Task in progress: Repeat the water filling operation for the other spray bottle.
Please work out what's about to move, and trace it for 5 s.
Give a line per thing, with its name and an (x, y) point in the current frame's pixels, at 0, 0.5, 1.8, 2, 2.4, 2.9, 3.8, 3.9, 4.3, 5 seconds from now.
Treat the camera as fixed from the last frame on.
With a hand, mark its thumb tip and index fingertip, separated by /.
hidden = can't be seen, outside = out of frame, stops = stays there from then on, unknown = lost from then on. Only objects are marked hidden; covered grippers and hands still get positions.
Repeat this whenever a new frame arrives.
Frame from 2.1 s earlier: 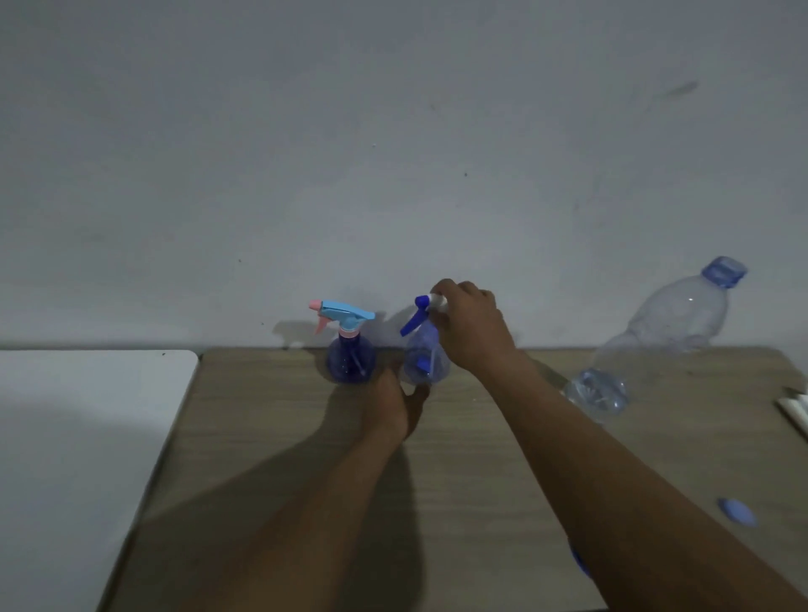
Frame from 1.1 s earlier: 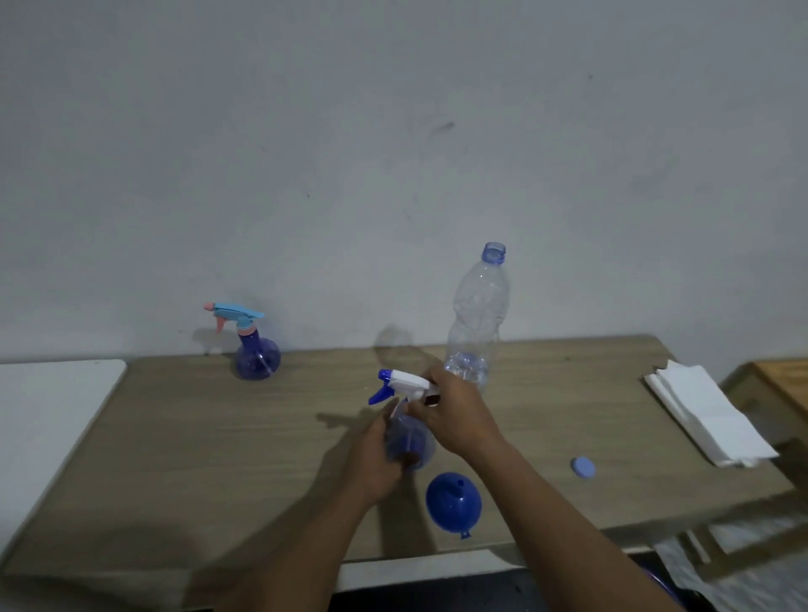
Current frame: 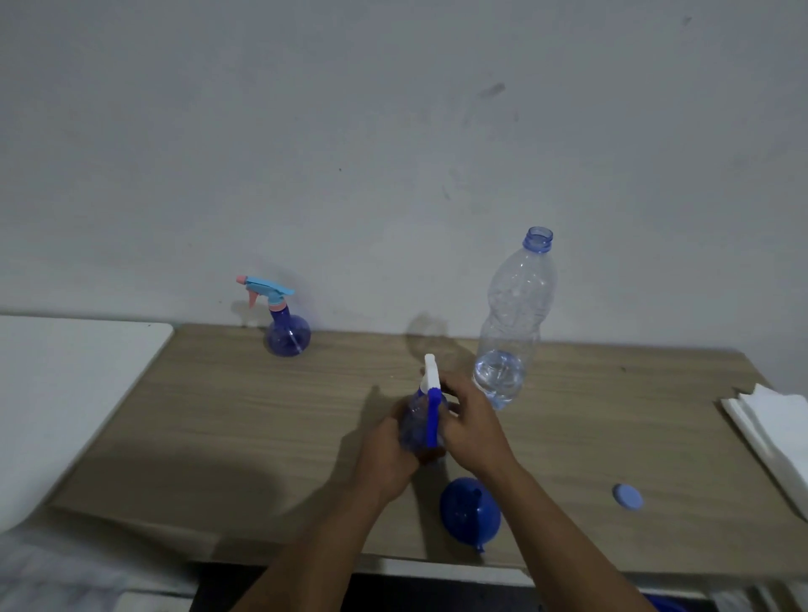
white and blue trigger spray head: (432, 385) (429, 383) (426, 377) (426, 375) (425, 360) (448, 249) (513, 428) (511, 429) (509, 428) (515, 442)
blue plastic funnel: (470, 511) (470, 511) (470, 511) (470, 511) (470, 511) (470, 511) (470, 511) (470, 511) (470, 511) (472, 466)
left hand: (434, 445)/(422, 416) (437, 450)/(425, 409) (437, 429)/(423, 401) (434, 436)/(422, 406) (414, 447)/(418, 425) (436, 443)/(417, 394) (437, 443)/(419, 396) (438, 444)/(419, 398) (440, 443)/(419, 396) (442, 445)/(413, 404)
right hand: (430, 401)/(422, 383) (418, 397)/(433, 376) (422, 398)/(420, 367) (427, 409)/(436, 351) (402, 396)/(431, 338) (410, 290)/(463, 235) (501, 444)/(515, 423) (492, 445)/(512, 425) (503, 439)/(506, 427) (459, 486)/(469, 426)

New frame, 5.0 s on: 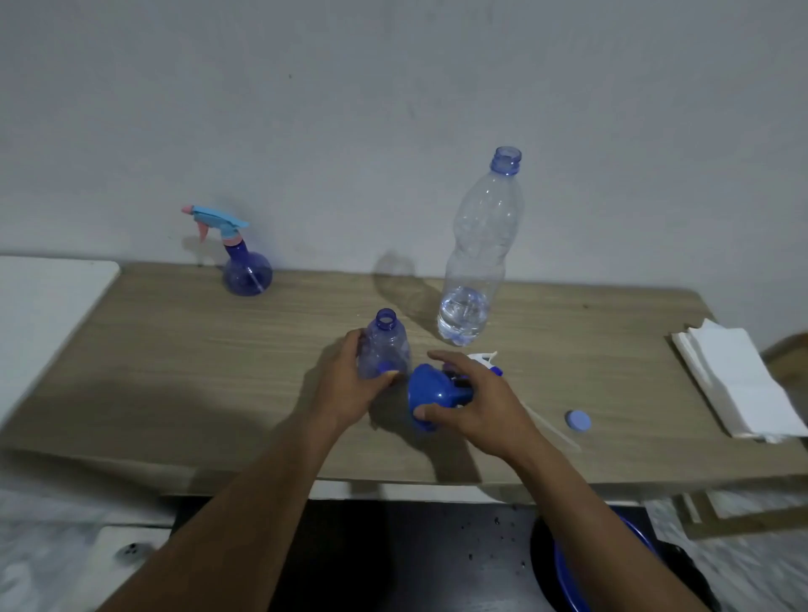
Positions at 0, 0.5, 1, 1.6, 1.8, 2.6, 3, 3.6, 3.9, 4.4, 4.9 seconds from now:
translucent blue spray bottle body: (384, 347) (387, 351) (384, 357) (383, 354) (389, 363) stops
blue plastic funnel: (433, 395) (392, 282) (386, 300) stops
large clear water bottle: (481, 249) (481, 249) (481, 249) (481, 249) (481, 249) (485, 211) (513, 255) (514, 269) (525, 263) (543, 259) (549, 258)
left hand: (404, 376)/(377, 338) (397, 382)/(375, 340) (398, 377)/(374, 339) (404, 364)/(365, 318) (414, 338)/(338, 283) (421, 315)/(371, 263) (418, 315)/(371, 266) (415, 319)/(380, 268) stops
right hand: (418, 411)/(430, 356) (392, 297)/(418, 263) (381, 335)/(408, 272) (391, 304)/(427, 250) (456, 238)/(530, 194) (452, 218)/(486, 122) (474, 291)/(438, 218) (463, 303)/(424, 235) (470, 293)/(424, 232) (474, 296)/(423, 241) (479, 297)/(427, 241)

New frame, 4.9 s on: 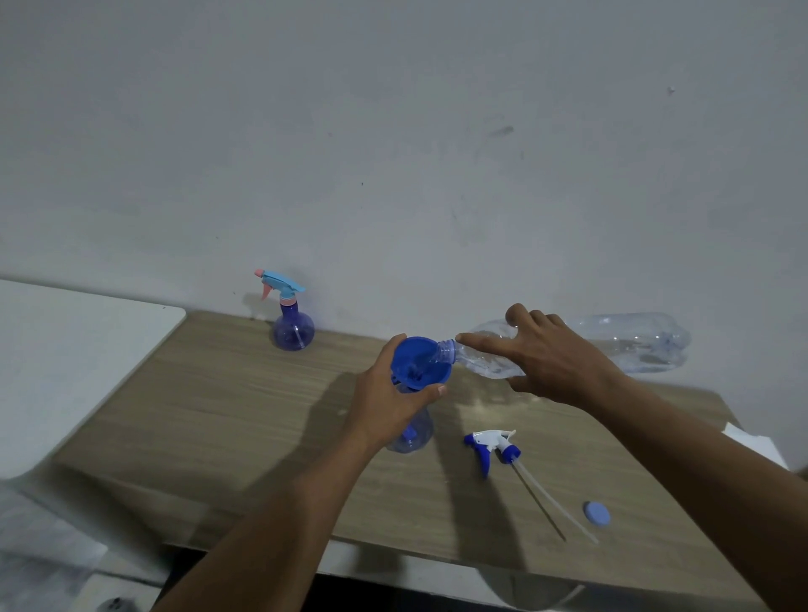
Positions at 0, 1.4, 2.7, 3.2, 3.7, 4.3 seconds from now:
translucent blue spray bottle body: (412, 430) (412, 430) (411, 422) (411, 411) stops
blue plastic funnel: (420, 363) (420, 363) (412, 360) (440, 345) (465, 448) (447, 494)
large clear water bottle: (566, 346) (513, 330) (496, 331) stops
left hand: (445, 387)/(421, 342) (446, 387)/(409, 336) (420, 427)/(408, 403) (419, 420)/(404, 383) (414, 421)/(407, 383) (417, 421)/(413, 390)
right hand: (503, 374)/(460, 321) (492, 319)/(522, 256) (397, 389)/(406, 315) (424, 372)/(433, 324) (449, 473)/(471, 418) (466, 481)/(473, 444)

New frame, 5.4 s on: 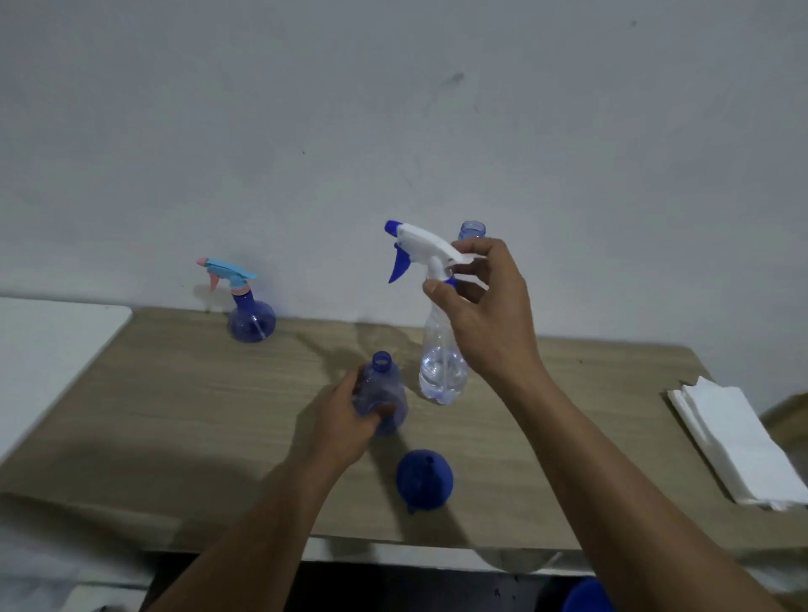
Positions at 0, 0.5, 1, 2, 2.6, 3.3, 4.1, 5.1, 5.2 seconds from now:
translucent blue spray bottle body: (380, 394) (379, 394) (376, 394) (369, 395) (365, 390) (368, 388) (364, 386) (360, 393) (361, 395)
white and blue trigger spray head: (425, 249) (374, 250) (368, 338) (379, 334) (372, 332) (376, 329) (372, 328) (370, 326) (369, 317)
left hand: (387, 406)/(378, 377) (389, 403)/(373, 367) (381, 412)/(374, 371) (385, 413)/(377, 380) (386, 413)/(370, 371) (385, 407)/(370, 370) (384, 403)/(373, 367) (371, 410)/(358, 380) (364, 410)/(347, 381)
right hand: (429, 280)/(451, 247) (387, 281)/(394, 254) (379, 361)/(382, 346) (367, 365)/(379, 359) (365, 363)/(368, 356) (369, 362)/(370, 359) (363, 360)/(369, 350) (350, 336)/(363, 323) (356, 329)/(364, 318)

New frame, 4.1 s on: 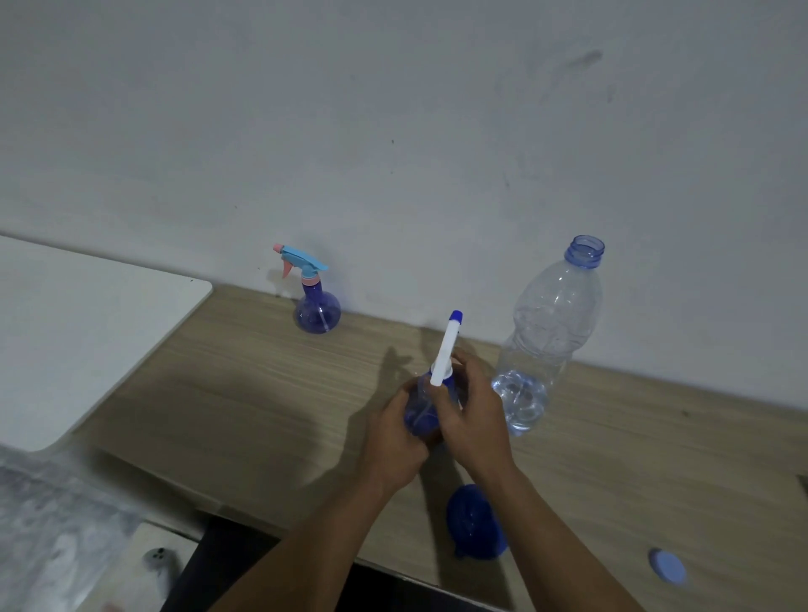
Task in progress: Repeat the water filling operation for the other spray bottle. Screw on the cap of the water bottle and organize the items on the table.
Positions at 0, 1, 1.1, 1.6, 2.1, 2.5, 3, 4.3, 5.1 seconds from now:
translucent blue spray bottle body: (425, 409) (424, 416) (427, 419) (403, 554) outside outside (332, 492) (382, 316) (385, 313)
white and blue trigger spray head: (446, 350) (447, 346) (451, 338) (351, 407) (302, 556) (296, 547) (305, 382) (377, 255) (378, 255)
left hand: (445, 429)/(438, 387) (429, 435)/(419, 397) (422, 435)/(407, 397) (239, 458)/(226, 421) (133, 577)/(130, 521) (129, 587)/(134, 525) (295, 587)/(309, 465) (359, 321)/(355, 292) (392, 365)/(399, 334)
right hand: (429, 380)/(437, 369) (418, 351)/(434, 337) (425, 344)/(436, 332) (331, 450)/(327, 445) outside/(294, 605) (214, 594)/(266, 586) (267, 413)/(275, 423) (380, 271)/(405, 235) (426, 404)/(457, 378)

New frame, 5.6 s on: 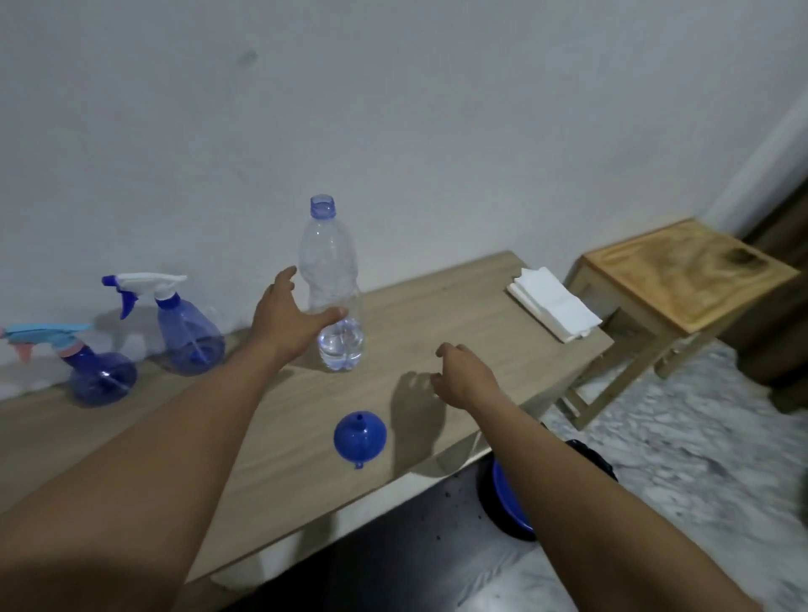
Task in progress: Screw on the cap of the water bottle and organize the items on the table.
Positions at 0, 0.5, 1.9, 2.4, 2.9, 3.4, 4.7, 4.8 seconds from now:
blue plastic funnel: (360, 437) (360, 437) (360, 437) (360, 437) (360, 437) (360, 437) (291, 334) (289, 333)
large clear water bottle: (331, 284) (332, 286) (354, 295) (355, 296) (352, 296) (357, 283) (333, 247) (327, 245)
light blue bottle cap: hidden hidden (347, 205) (350, 205) (347, 203) (343, 205) (328, 173) (322, 172)
left hand: (344, 311)/(294, 268) (349, 294)/(315, 273) (361, 307)/(341, 276) (361, 304)/(344, 277) (362, 303)/(340, 276) (387, 379)/(339, 366) (305, 336)/(283, 320) (301, 335)/(280, 318)
right hand: (435, 374)/(441, 355) (471, 374)/(469, 374) (342, 203)/(342, 200) (338, 204)/(358, 205) (339, 205)/(347, 201) (352, 292)/(367, 213) (325, 252)/(351, 191) (318, 251)/(344, 189)

